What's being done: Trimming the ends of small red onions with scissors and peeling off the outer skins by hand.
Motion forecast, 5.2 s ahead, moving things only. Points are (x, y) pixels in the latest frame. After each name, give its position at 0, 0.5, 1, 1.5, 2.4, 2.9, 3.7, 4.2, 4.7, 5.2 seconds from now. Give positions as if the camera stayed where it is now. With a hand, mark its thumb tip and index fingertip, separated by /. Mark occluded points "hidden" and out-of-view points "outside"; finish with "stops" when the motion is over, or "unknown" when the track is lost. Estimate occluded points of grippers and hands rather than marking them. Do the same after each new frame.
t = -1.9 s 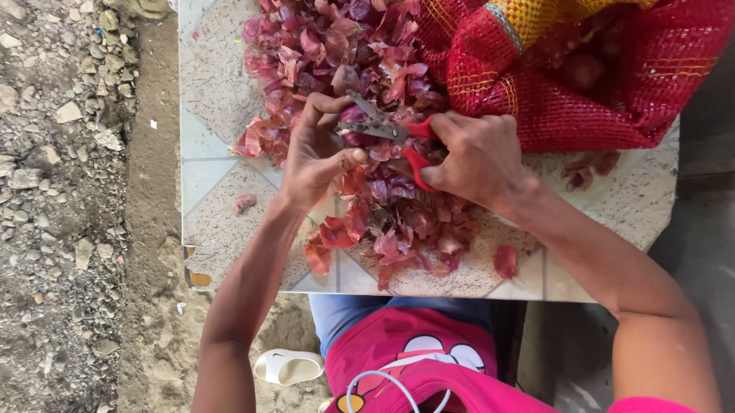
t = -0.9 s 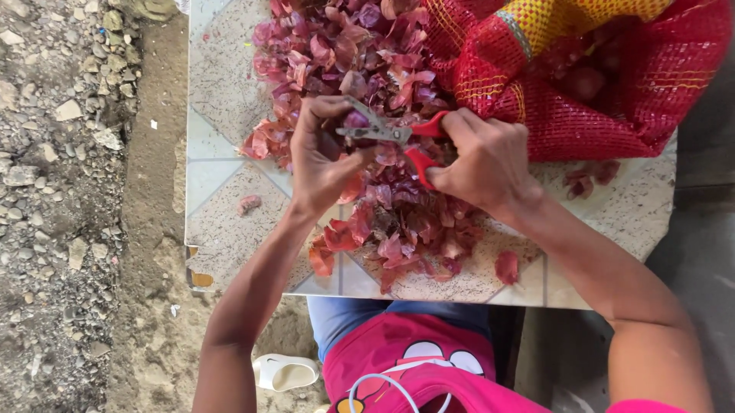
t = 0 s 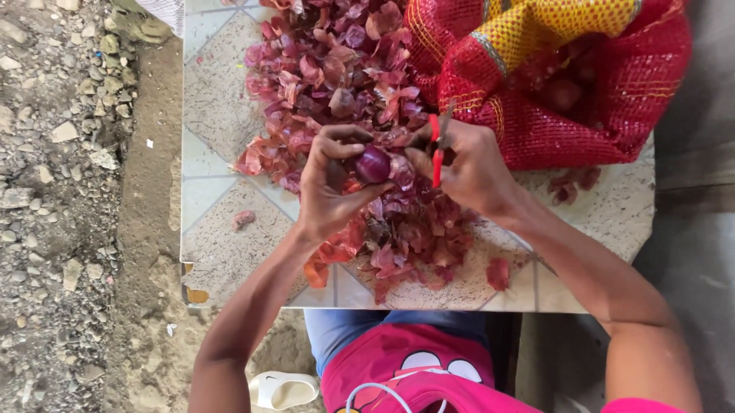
red-handled scissors: (439, 140) (401, 152) (404, 154) (409, 141) (401, 151) (408, 148) (399, 152) (399, 147) (395, 153) (402, 143)
small glossy purple onion: (372, 164) (352, 140) (352, 145) (351, 148) (346, 148) (354, 144) (352, 145) (348, 145) (350, 148) (342, 139)
left hand: (391, 184)/(360, 150) (362, 167)/(337, 118) (359, 171)/(344, 120) (360, 171)/(332, 126) (362, 160)/(327, 145) (366, 168)/(338, 118) (373, 169)/(345, 129) (372, 159)/(335, 131) (374, 164)/(338, 145) (367, 159)/(327, 131)
right hand: (403, 156)/(411, 152) (413, 171)/(429, 141) (421, 170)/(433, 153) (422, 158)/(446, 162) (414, 161)/(439, 160) (414, 166)/(432, 142) (416, 168)/(433, 148) (404, 163)/(436, 168) (407, 174)/(428, 150) (401, 162)/(439, 162)

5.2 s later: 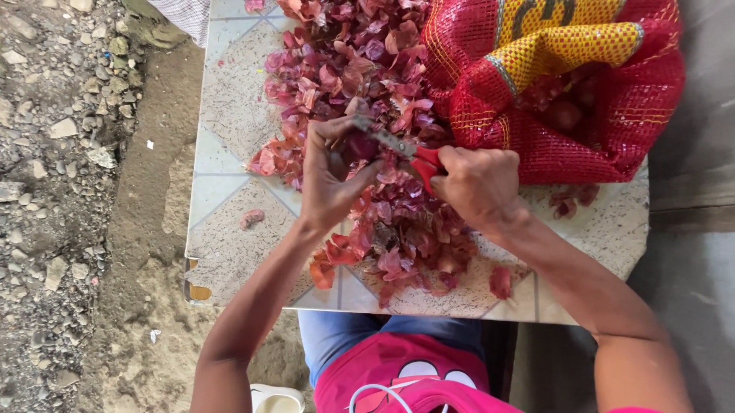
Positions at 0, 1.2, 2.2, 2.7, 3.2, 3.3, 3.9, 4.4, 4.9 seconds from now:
red-handled scissors: (413, 154) (420, 152) (398, 171) (395, 162) (406, 160) stops
small glossy purple onion: (361, 145) (367, 145) (351, 149) (365, 144) (374, 149) (368, 152) (368, 155) (375, 157) (373, 150)
left hand: (384, 166)/(348, 136) (384, 163)/(354, 129) (364, 169)/(347, 128) (378, 170)/(363, 121) (380, 175)/(366, 130) (377, 178)/(359, 134) (382, 178)/(354, 143) (388, 181)/(365, 148) (395, 169)/(369, 118)
right hand: (412, 172)/(448, 174) (417, 168)/(449, 170) (419, 184)/(428, 168) (418, 184)/(426, 163) (421, 181)/(436, 151) (424, 181)/(435, 150) (428, 176)/(437, 165) stops

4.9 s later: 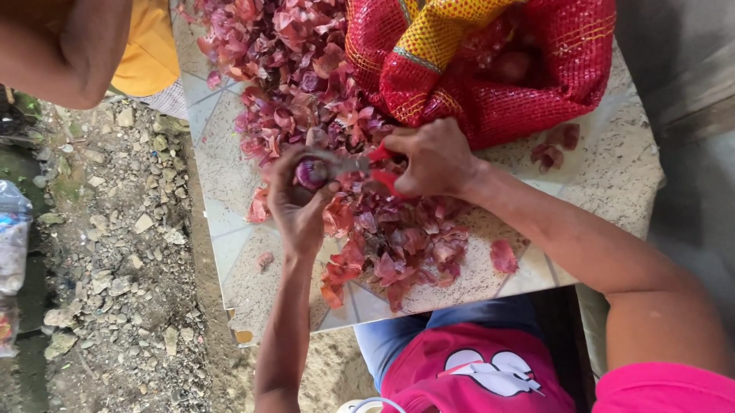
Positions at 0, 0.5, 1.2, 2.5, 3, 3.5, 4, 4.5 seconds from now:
red-handled scissors: (363, 164) (365, 160) (363, 164) (376, 153) (448, 128) (492, 84) (477, 97) (479, 101)
small glossy purple onion: (311, 173) (322, 173) (322, 174) (314, 176) (359, 148) hidden hidden hidden
left hand: (338, 183)/(297, 148) (342, 189)/(313, 158) (346, 185)/(315, 158) (343, 183)/(307, 152) (353, 116)/(369, 152) outside (469, 54)/(473, 53) (487, 121)/(492, 91)
right hand: (393, 176)/(394, 161) (403, 168)/(402, 156) (399, 171)/(392, 150) (394, 166)/(392, 154) (404, 133)/(432, 137) (454, 92)/(478, 104) (445, 93)/(474, 108) (445, 99)/(475, 107)

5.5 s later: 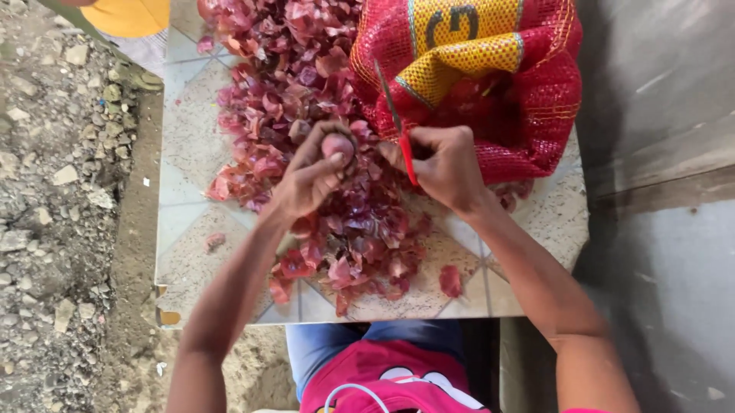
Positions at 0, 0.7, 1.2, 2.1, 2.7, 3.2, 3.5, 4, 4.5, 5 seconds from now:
red-handled scissors: (401, 132) (379, 169) (376, 157) (379, 149) (417, 125) (394, 151) (405, 143) (422, 139) (406, 135) (372, 140)
small pale pink onion: (338, 148) (358, 174) (337, 143) (351, 146) (349, 137) (356, 148) (354, 151) (354, 146) (355, 154) (316, 128)
left hand: (340, 158)/(346, 131) (362, 174)/(372, 158) (328, 146)/(334, 123) (361, 164)/(334, 139) (331, 147)/(347, 122) (350, 155)/(346, 134) (348, 151)/(355, 133) (345, 155)/(358, 119) (349, 172)/(362, 128) (315, 151)/(320, 103)
right hand: (382, 147)/(400, 164) (359, 183)/(360, 184) (362, 171)/(363, 165) (377, 158)/(382, 166) (395, 137)/(397, 133) (378, 160)/(388, 159) (385, 148)/(390, 147) (385, 153)/(387, 143) (388, 142)/(395, 137) (375, 162)/(398, 146)

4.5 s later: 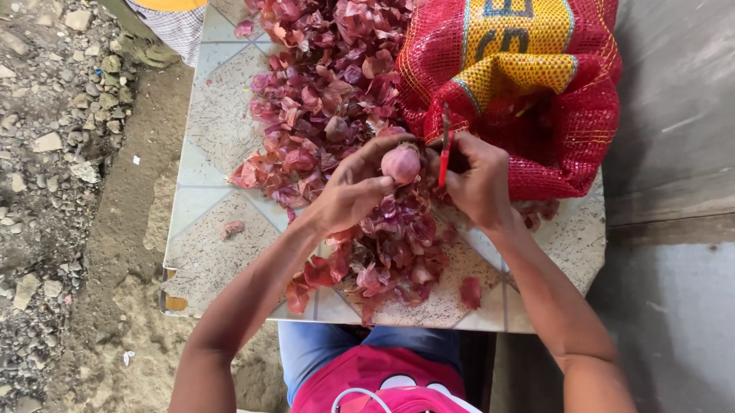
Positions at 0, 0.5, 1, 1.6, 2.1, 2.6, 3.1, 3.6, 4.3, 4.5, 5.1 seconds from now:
red-handled scissors: (444, 149) (411, 150) (411, 152) (418, 151) (408, 151) (418, 147) (407, 151) (417, 146) (409, 150) (417, 147) (410, 148)
small pale pink onion: (401, 163) (368, 132) (367, 137) (369, 135) (370, 139) (363, 136) (367, 139) (363, 137) (366, 137) (363, 135) (371, 135)
left hand: (390, 180)/(405, 137) (360, 154)/(368, 107) (369, 158)/(359, 122) (375, 158)/(358, 119) (385, 167)/(364, 127) (379, 161)/(359, 119) (381, 164)/(360, 126) (380, 160)/(356, 118) (374, 160)/(366, 119) (375, 159)/(358, 115) (377, 163)/(357, 128)
right hand: (426, 154)/(434, 150) (412, 172)/(437, 159) (412, 170)/(443, 161) (424, 163)/(446, 168) (415, 169)/(439, 160) (422, 160)/(450, 166) (415, 171)/(441, 158) (419, 160)/(447, 168) (421, 175)/(439, 159) (422, 166)/(449, 173) (417, 170)/(440, 154)

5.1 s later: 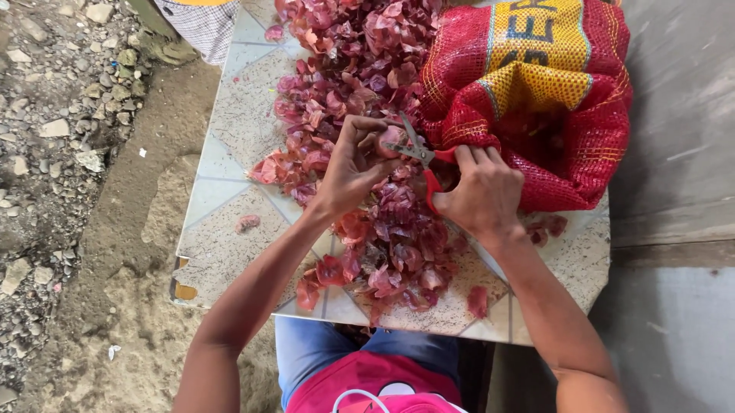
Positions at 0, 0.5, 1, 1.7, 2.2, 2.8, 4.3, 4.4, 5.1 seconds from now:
red-handled scissors: (426, 157) (431, 155) (426, 158) (431, 159) (422, 162) (430, 159) (417, 201) (419, 196) (420, 184)
small pale pink onion: (392, 141) (388, 140) (387, 141) (385, 143) (387, 146) (384, 144) (378, 144) (387, 145) (392, 160)
left hand: (396, 168)/(379, 133) (402, 167)/(383, 128) (402, 164)/(379, 128) (400, 164)/(377, 133) (403, 166)/(380, 139) (402, 164)/(377, 136) (388, 154)/(394, 139) (395, 157)/(403, 134) (391, 158)/(398, 150)
right hand: (431, 179)/(455, 165) (434, 175)/(459, 178) (433, 181)/(453, 168) (441, 175)/(461, 189) (425, 183)/(448, 175) (435, 179)/(456, 191) (436, 176)/(442, 175) (440, 179)/(439, 175) (409, 187)/(414, 165)

